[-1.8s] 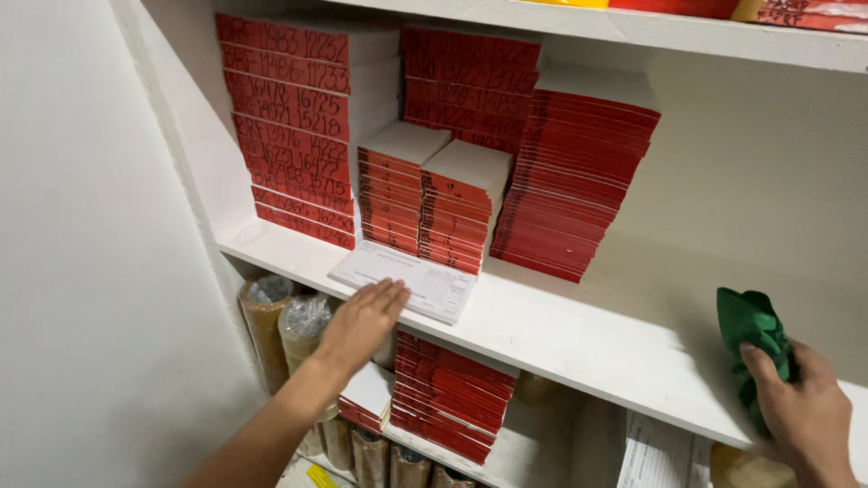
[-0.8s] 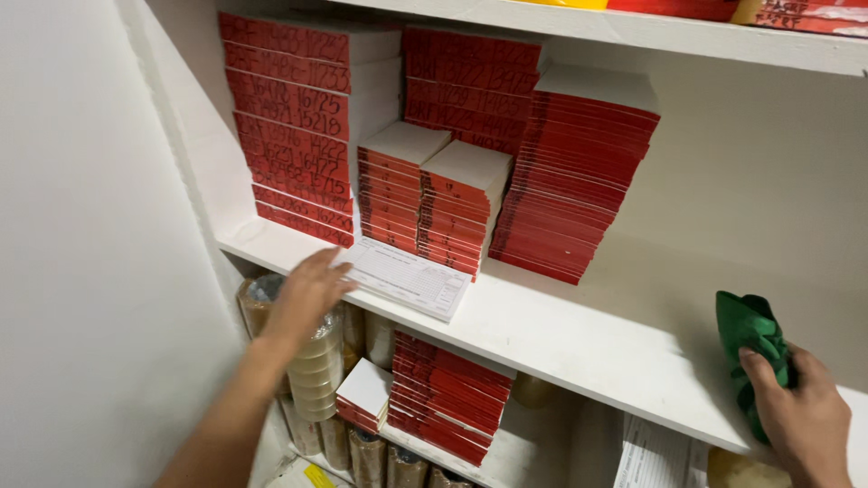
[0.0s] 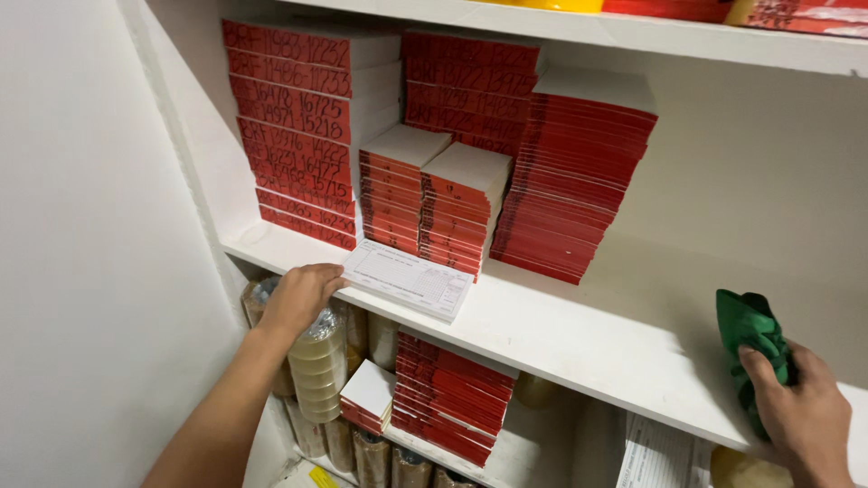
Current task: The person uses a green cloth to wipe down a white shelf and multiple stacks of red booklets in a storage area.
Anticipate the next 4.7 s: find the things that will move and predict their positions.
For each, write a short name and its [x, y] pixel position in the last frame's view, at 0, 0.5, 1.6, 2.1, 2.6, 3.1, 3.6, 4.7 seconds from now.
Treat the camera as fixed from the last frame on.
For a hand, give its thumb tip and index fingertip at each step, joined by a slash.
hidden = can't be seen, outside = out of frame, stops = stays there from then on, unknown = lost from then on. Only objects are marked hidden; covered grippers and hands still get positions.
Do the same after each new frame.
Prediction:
green cloth: [751, 347] [751, 345] [750, 346] [750, 346] [748, 345] [753, 344] [787, 348] outside
left hand: [350, 290]/[343, 275] [349, 288]/[345, 276] [345, 286]/[342, 270] [396, 312]/[383, 274] [456, 326]/[434, 281] [457, 314]/[458, 300] [460, 311]/[457, 294] outside
right hand: [751, 359]/[769, 359] [750, 359]/[767, 358] [749, 356]/[767, 357] [749, 356]/[768, 354] [750, 357]/[769, 354] [751, 354]/[773, 353] [798, 365]/[796, 381] outside

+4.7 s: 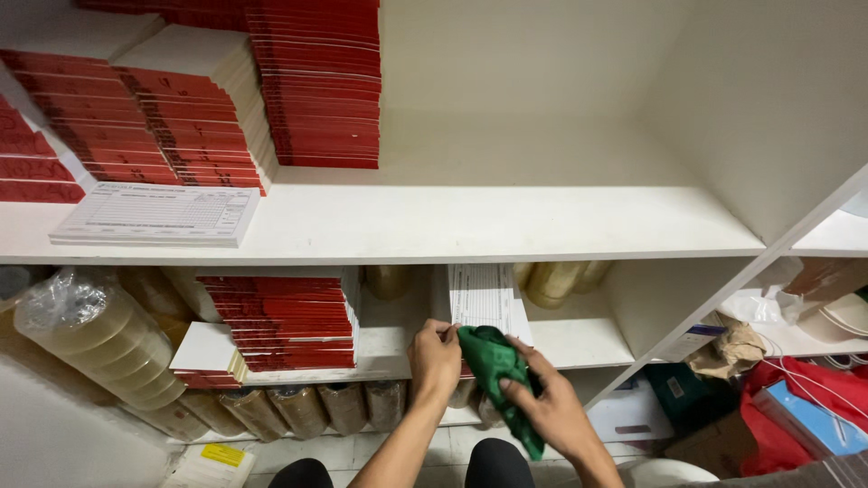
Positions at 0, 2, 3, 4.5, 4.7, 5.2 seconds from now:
green cloth: [499, 380] hidden [484, 390] [462, 425] [499, 382] [454, 181]
printed paper form: [480, 298] [150, 210] stops
blank white sheet with red edge: hidden [441, 287] [441, 287] [489, 227] [436, 220] [413, 228]
left hand: [454, 337]/[457, 341] [238, 256]/[232, 228] [413, 352]/[413, 338] [399, 223]/[402, 210] [368, 217]/[371, 210] [398, 274]/[367, 197]

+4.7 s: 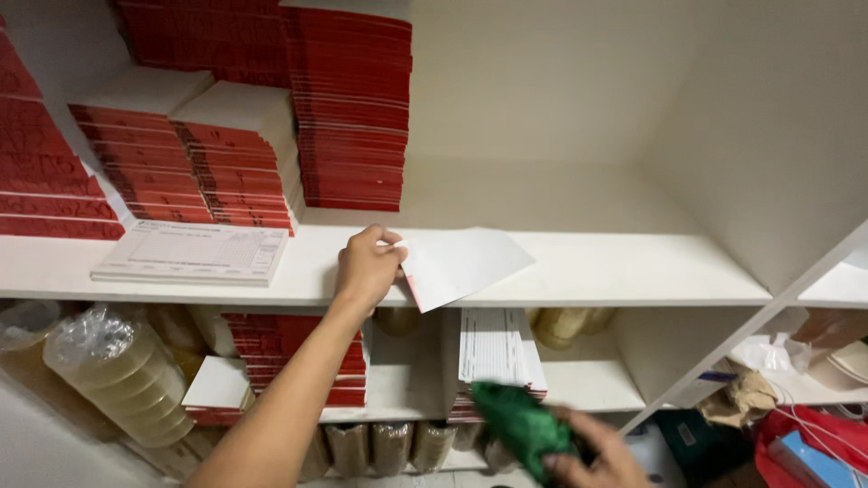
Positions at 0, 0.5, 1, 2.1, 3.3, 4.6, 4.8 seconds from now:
green cloth: [523, 427] [481, 227] [474, 220] [425, 240] [528, 218] [482, 231] [415, 255]
blank white sheet with red edge: [464, 264] [444, 272] [441, 271] [458, 269] [439, 272] [428, 279] [440, 278]
left hand: [402, 261]/[404, 254] [433, 317]/[402, 242] [426, 328]/[398, 246] [427, 321]/[395, 235] [369, 271]/[381, 276] [377, 274]/[379, 272] [378, 278]/[380, 275]
right hand: [546, 464]/[544, 414] [480, 257]/[496, 236] [477, 249]/[491, 243] [446, 272]/[451, 256] [524, 242]/[531, 227] [473, 261]/[494, 249] [420, 290]/[434, 269]

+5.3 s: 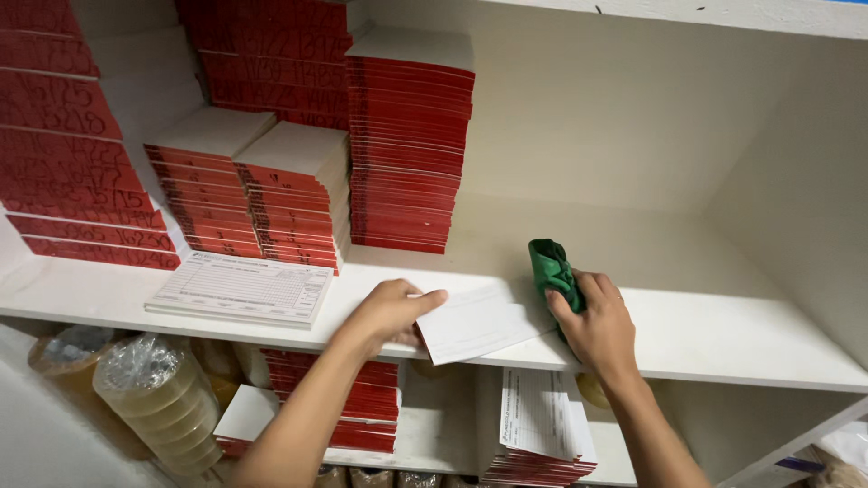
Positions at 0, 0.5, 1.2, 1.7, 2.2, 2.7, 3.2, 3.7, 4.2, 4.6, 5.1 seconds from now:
green cloth: [555, 278] [568, 287] [575, 282] stops
blank white sheet with red edge: [483, 323] [486, 325] [270, 304] [250, 293] [245, 287] stops
left hand: [442, 305]/[426, 309] [461, 293]/[467, 296] [207, 313]/[222, 295] [198, 339]/[234, 283] [271, 329]/[266, 304] [270, 330]/[258, 300] [328, 335]/[318, 313] [315, 326]/[313, 319] [319, 326]/[309, 313] [317, 313]/[323, 296] [324, 308]/[325, 293]
right hand: [549, 300]/[567, 286] [568, 294]/[583, 283] [576, 293]/[591, 287] [575, 289]/[595, 288] [573, 293]/[593, 281] stops

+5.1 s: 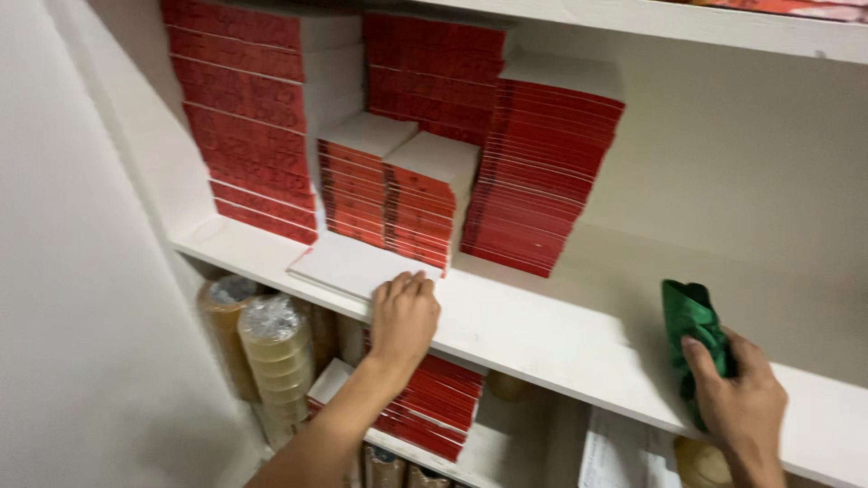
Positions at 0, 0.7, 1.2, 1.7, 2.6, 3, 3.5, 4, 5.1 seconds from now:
green cloth: [694, 336] outside outside outside [579, 327] [650, 320] [648, 319] [552, 325] [715, 361]
printed paper form: [616, 451] [616, 451] outside outside [625, 368] [602, 365] [605, 366] [624, 369] [631, 356]
left hand: [427, 307]/[430, 293] outside outside [601, 426]/[601, 442] [554, 410]/[546, 292] [562, 420]/[540, 288] [557, 420]/[545, 291] [550, 410]/[534, 291] [590, 429]/[608, 377]
right hand: [693, 352]/[714, 341] outside outside unknown

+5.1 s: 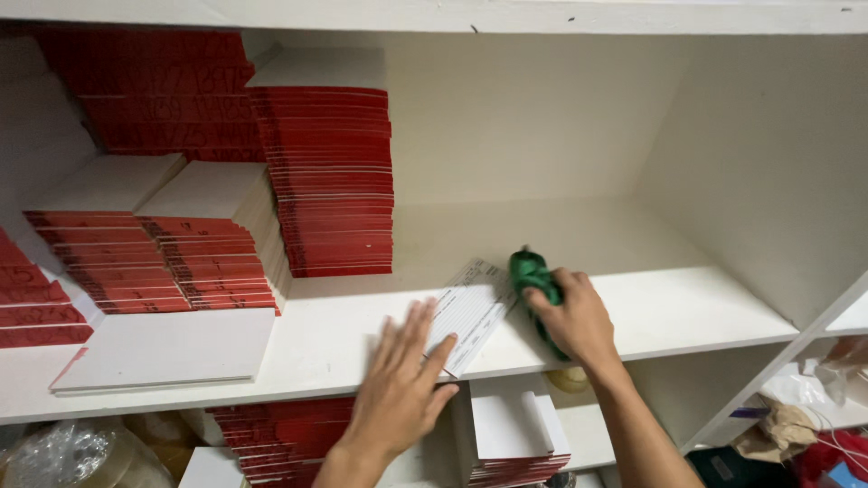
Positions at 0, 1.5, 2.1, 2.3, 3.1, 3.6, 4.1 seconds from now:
green cloth: [537, 289] [444, 288] [458, 290] [531, 272] [558, 278] [568, 272] [571, 272]
printed paper form: [469, 314] [443, 348] [444, 349] [456, 340] [439, 292] [198, 349] [188, 345]
left hand: [458, 394]/[457, 341] [392, 358]/[391, 365] [390, 358]/[394, 372] [390, 338]/[399, 348] [360, 297]/[376, 299] [95, 404]/[121, 389] [151, 415]/[190, 370]
right hand: [533, 299]/[547, 294] [441, 321]/[464, 315] [455, 320]/[477, 314] [527, 297]/[548, 285] [562, 277]/[577, 272] [566, 275]/[587, 267] [567, 272]/[593, 268]

